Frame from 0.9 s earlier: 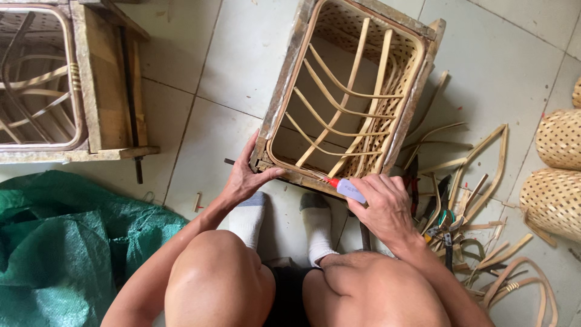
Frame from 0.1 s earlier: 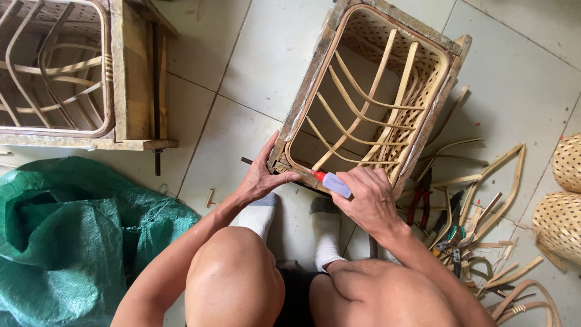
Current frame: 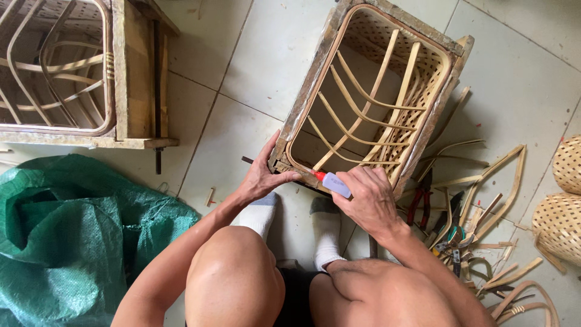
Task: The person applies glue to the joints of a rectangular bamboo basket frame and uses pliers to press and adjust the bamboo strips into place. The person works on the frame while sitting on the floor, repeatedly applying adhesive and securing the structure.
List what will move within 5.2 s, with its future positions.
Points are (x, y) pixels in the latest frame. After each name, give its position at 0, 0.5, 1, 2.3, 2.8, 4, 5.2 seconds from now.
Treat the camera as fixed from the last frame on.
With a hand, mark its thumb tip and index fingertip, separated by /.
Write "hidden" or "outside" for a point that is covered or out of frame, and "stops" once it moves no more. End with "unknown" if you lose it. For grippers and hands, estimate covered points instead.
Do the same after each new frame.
small glue bottle with red cap: (333, 183) (332, 133) (310, 116) (419, 24) (381, 35) (508, 52) (457, 101)
rectangular bamboo basket in wooden mold: (369, 100) (372, 104) (370, 104) (364, 110) (364, 108) (354, 116) (365, 122)
left hand: (298, 177)/(280, 131) (296, 166)/(280, 131) (292, 160)/(278, 132) (273, 136)/(274, 129) (293, 88)/(300, 93) (288, 61)/(293, 76) outside/(336, 35)
right hand: (336, 192)/(338, 176) (345, 129)/(337, 114) (317, 109)/(309, 99) (414, 37)/(425, 15) (390, 34)/(389, 20) (489, 57)/(500, 52) (474, 89)/(448, 88)

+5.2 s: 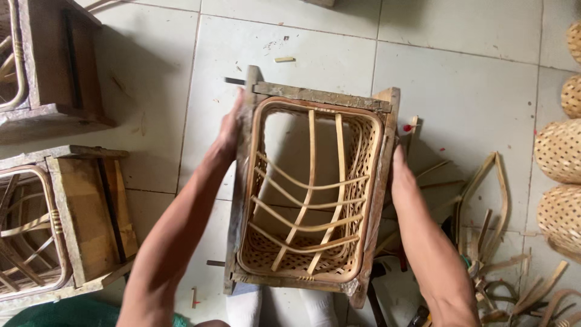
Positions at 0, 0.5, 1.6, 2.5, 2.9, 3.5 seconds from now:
rectangular bamboo basket in wooden mold: (310, 189) (304, 99) (303, 176) (294, 168) (292, 170) (293, 175)
knife with pale handle: hidden hidden (451, 255) (432, 281) (418, 299) (414, 299)
left hand: (237, 92)/(260, 112) (30, 134)/(89, 69) (279, 266)/(278, 248) (318, 268)/(317, 237) (319, 260)/(325, 235) (314, 263)/(327, 241)
right hand: (398, 141)/(380, 137) (482, 146)/(441, 120) (440, 259)/(451, 256) (407, 319)/(403, 292) (404, 292)/(378, 261) (394, 292)/(374, 262)

